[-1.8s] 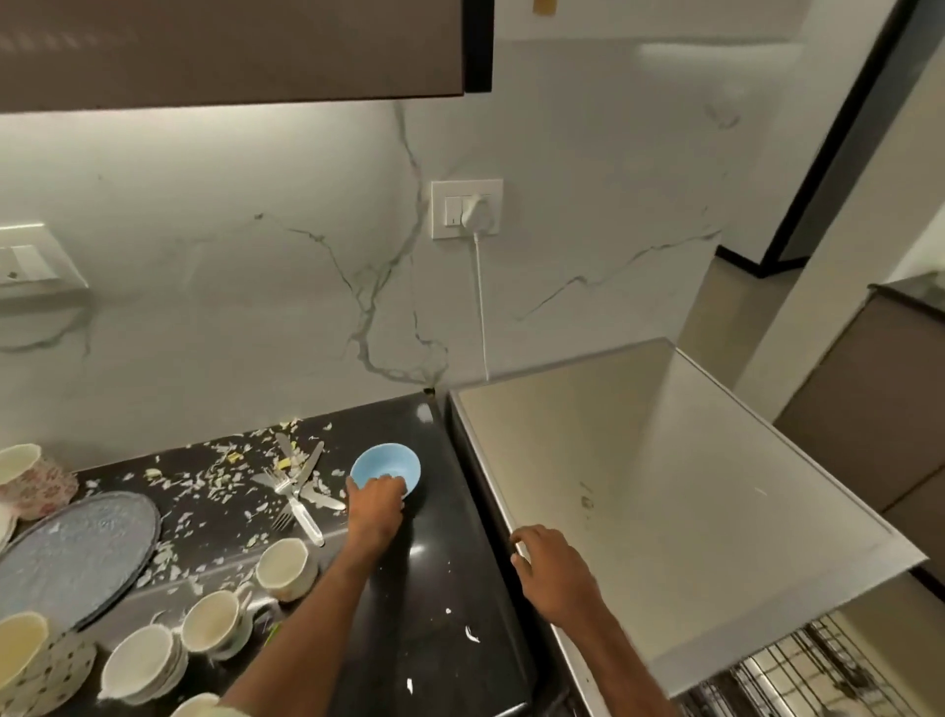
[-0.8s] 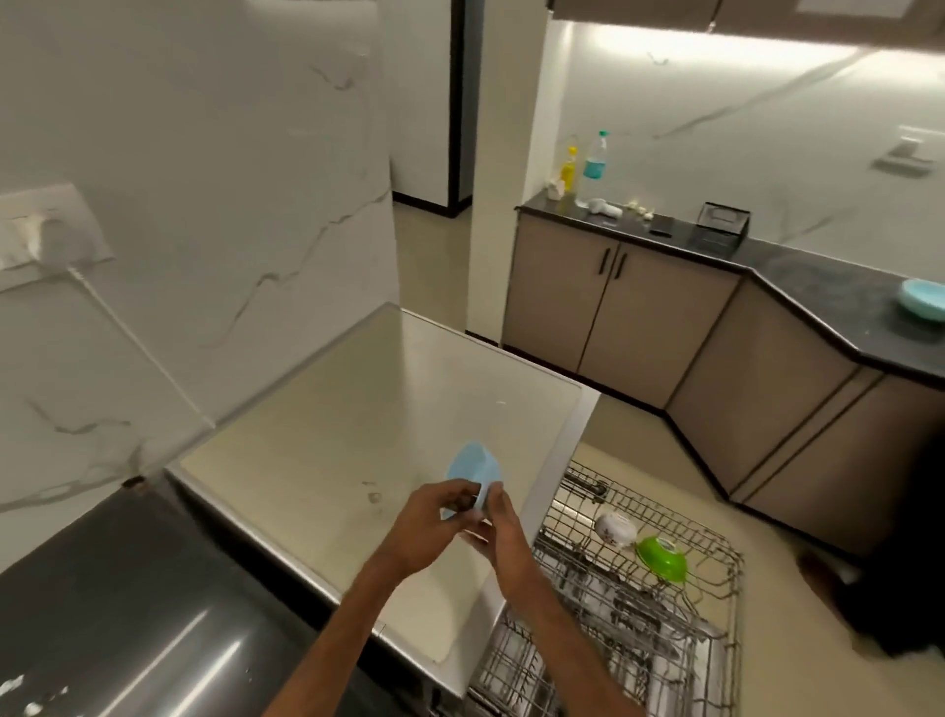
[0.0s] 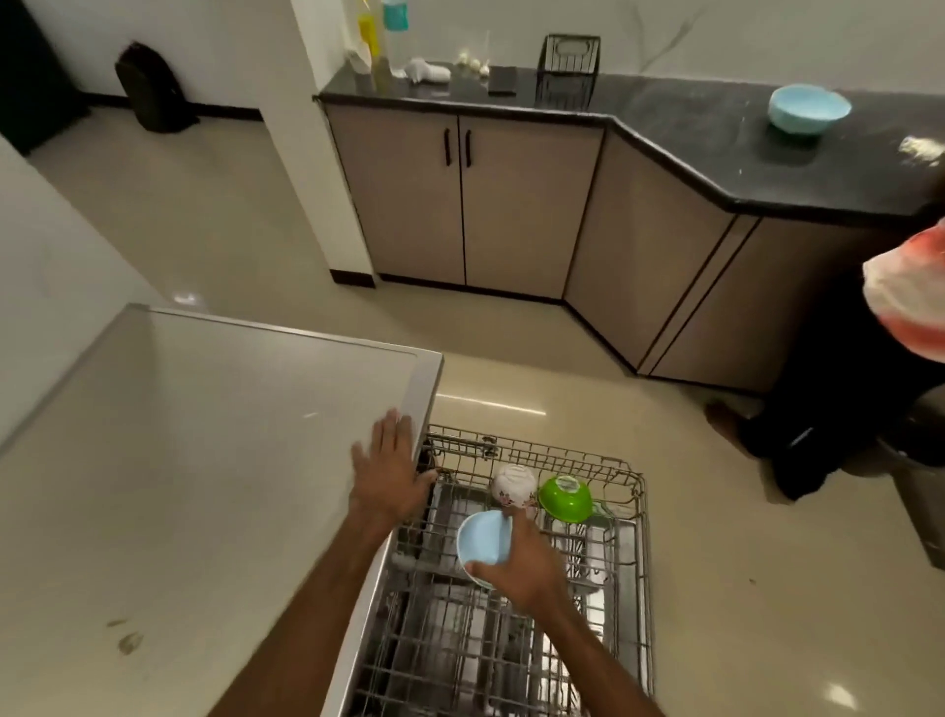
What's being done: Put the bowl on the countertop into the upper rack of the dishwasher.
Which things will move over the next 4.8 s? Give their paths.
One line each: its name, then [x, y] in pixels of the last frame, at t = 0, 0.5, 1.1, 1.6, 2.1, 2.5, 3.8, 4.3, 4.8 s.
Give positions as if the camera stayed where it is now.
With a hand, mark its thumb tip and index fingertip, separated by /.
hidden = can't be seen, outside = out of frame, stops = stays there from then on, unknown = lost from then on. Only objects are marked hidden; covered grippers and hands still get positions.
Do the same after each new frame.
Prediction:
light blue bowl: [483, 541] [451, 485] [464, 478] stops
right hand: [464, 566]/[507, 508] [453, 496]/[462, 462] [492, 506]/[502, 473] [522, 511]/[548, 483] [525, 526]/[548, 491] [523, 534]/[544, 488] outside outside outside

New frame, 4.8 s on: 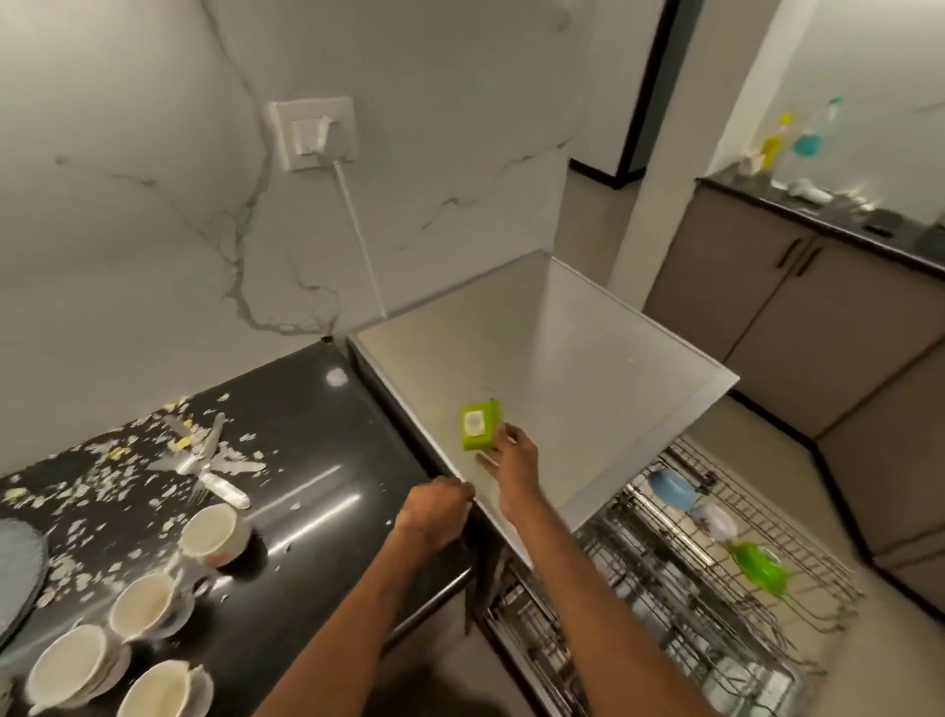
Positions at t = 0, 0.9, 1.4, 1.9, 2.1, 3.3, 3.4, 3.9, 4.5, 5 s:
small green square bowl: [480, 424] [684, 518] [651, 458] [637, 473] [650, 461] stops
left hand: [463, 500]/[465, 498] [694, 437]/[708, 392] [694, 429]/[708, 389] [701, 424]/[707, 388] [694, 428]/[707, 388] [695, 428]/[706, 388] [695, 428]/[707, 388] [697, 428]/[707, 389] [695, 426]/[706, 390] [637, 476]/[629, 460]
right hand: [494, 429]/[490, 431] [686, 524]/[691, 506] [642, 459]/[651, 449] [603, 464]/[609, 472] [625, 454]/[633, 460] [641, 473]/[649, 459] [640, 472]/[653, 455] [644, 494]/[665, 466] [666, 501]/[689, 473] [662, 473]/[666, 460]

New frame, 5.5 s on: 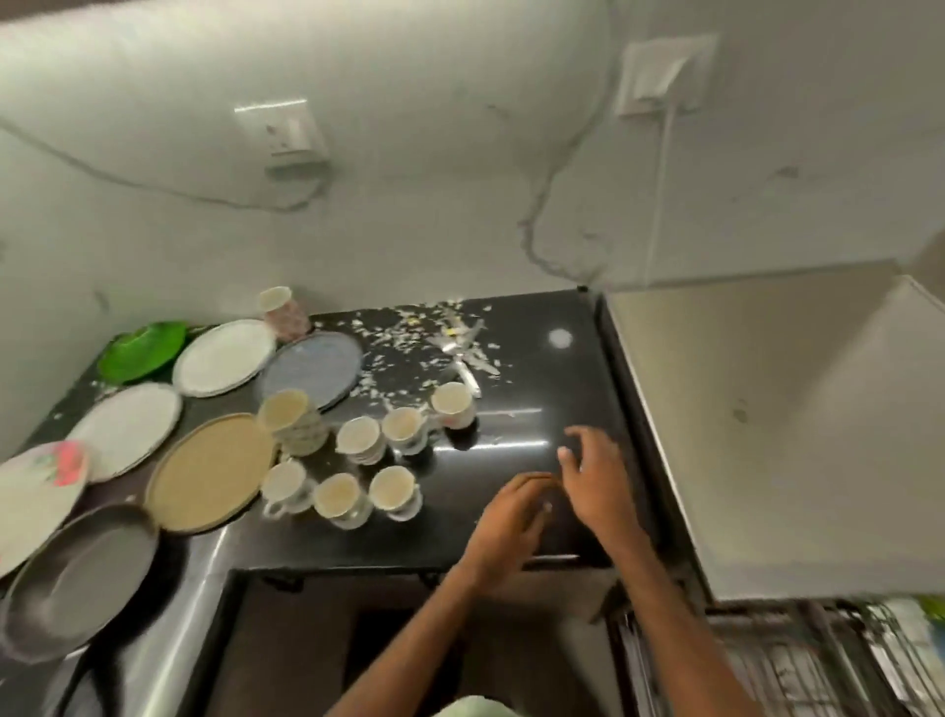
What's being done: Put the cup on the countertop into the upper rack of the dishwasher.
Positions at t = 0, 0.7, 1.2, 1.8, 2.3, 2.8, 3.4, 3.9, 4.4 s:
white cup with blue flowers: [394, 492] [391, 487] [480, 486] [646, 519] [906, 697] outside outside outside outside
left hand: [545, 506]/[559, 486] [390, 511]/[391, 499] [478, 522]/[477, 491] [646, 556]/[637, 497] [827, 596]/[873, 669] outside outside outside outside
right hand: [563, 458]/[568, 441] [392, 508]/[404, 459] [494, 475]/[505, 479] [688, 512]/[668, 512] [897, 699]/[889, 629] outside outside outside outside

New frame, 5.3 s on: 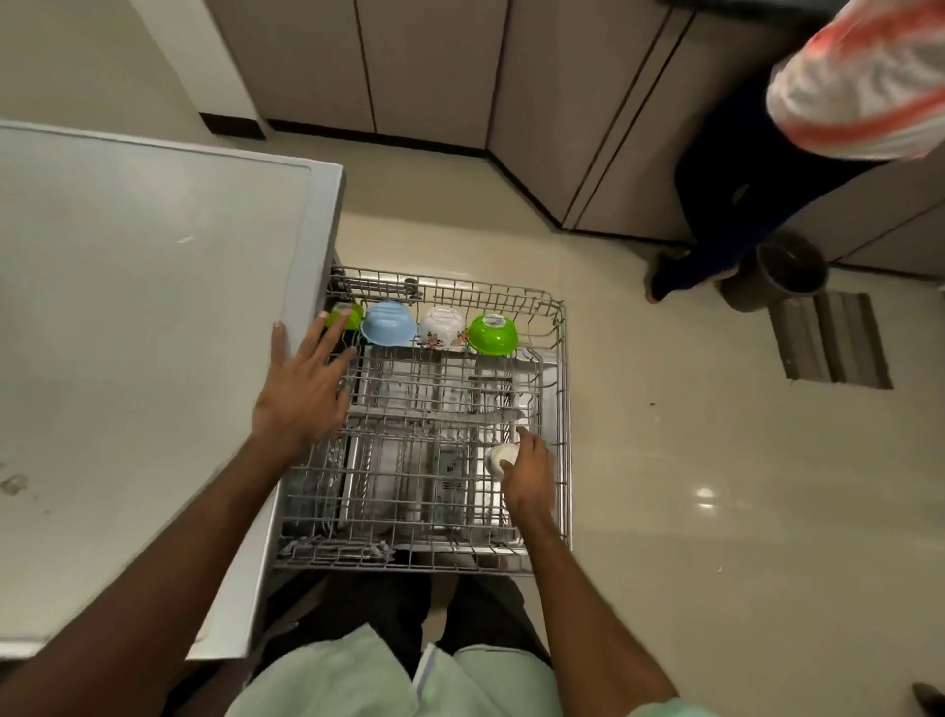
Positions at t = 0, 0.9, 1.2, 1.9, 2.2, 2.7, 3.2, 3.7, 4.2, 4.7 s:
white cup with red-brown pattern: outside outside outside outside outside outside [214, 563] [381, 377] [472, 428] [464, 453]
left hand: [347, 387]/[344, 343] outside outside outside outside outside [154, 572]/[224, 528] [348, 349]/[368, 359] [353, 382]/[349, 319] [354, 379]/[346, 340]
right hand: [503, 466]/[520, 430] outside outside outside outside outside [205, 636]/[173, 524] [372, 417]/[380, 340] [455, 449]/[488, 406] [449, 466]/[472, 435]

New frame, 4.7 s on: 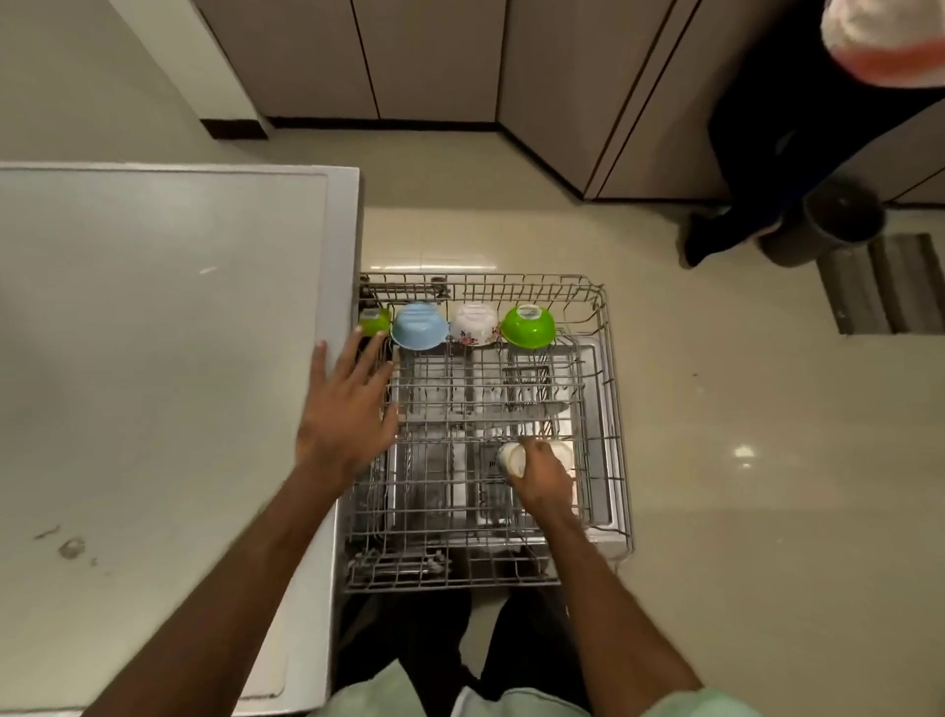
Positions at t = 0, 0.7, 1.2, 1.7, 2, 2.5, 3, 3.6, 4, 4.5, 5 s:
left hand: [398, 401]/[384, 358] [391, 403]/[379, 373] [390, 405]/[379, 385] [389, 405]/[377, 387] [390, 406]/[376, 388] [388, 403]/[375, 390] [391, 402]/[378, 388] [390, 429]/[390, 387] [347, 508]/[321, 455] outside outside
right hand: [500, 474]/[520, 438] [499, 470]/[524, 444] [504, 471]/[527, 439] [508, 471]/[526, 441] [505, 471]/[519, 440] [507, 475]/[519, 435] [513, 471]/[517, 434] [563, 465]/[551, 442] [441, 427]/[438, 427] outside outside

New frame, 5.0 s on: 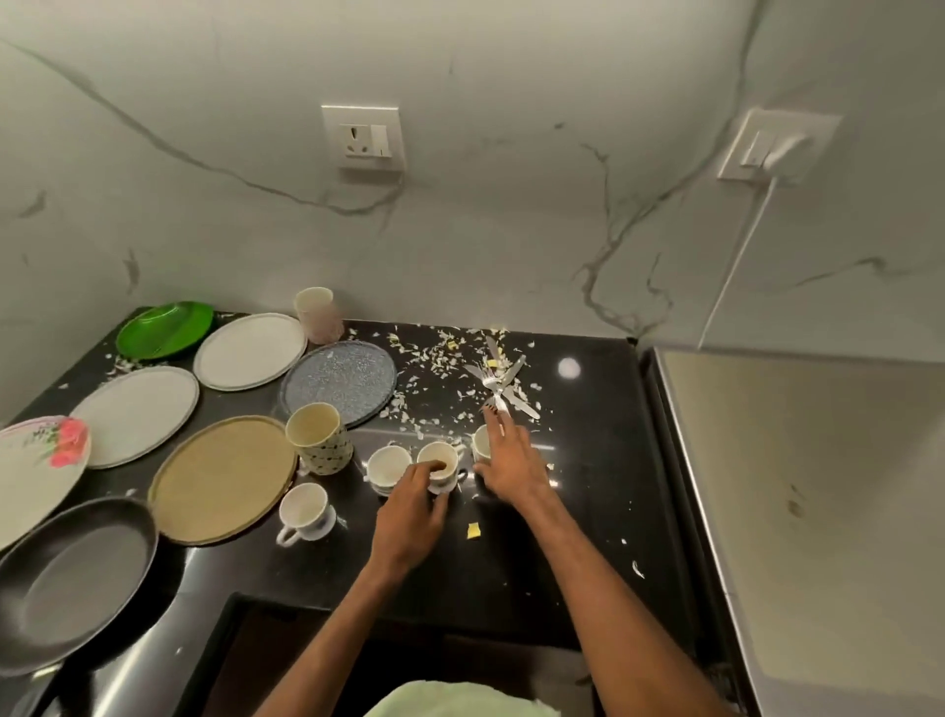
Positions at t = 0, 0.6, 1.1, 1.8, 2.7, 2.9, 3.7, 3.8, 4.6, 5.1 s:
white cup with orange flower: [487, 445] [554, 445] [764, 560] outside outside outside outside outside outside hidden
left hand: [449, 491]/[443, 467] [544, 490]/[545, 473] [773, 611]/[742, 534] outside outside outside outside outside outside [903, 696]/[919, 668]
right hand: [474, 466]/[488, 408] [560, 435]/[576, 453] [797, 578]/[772, 569] outside outside outside outside outside outside outside

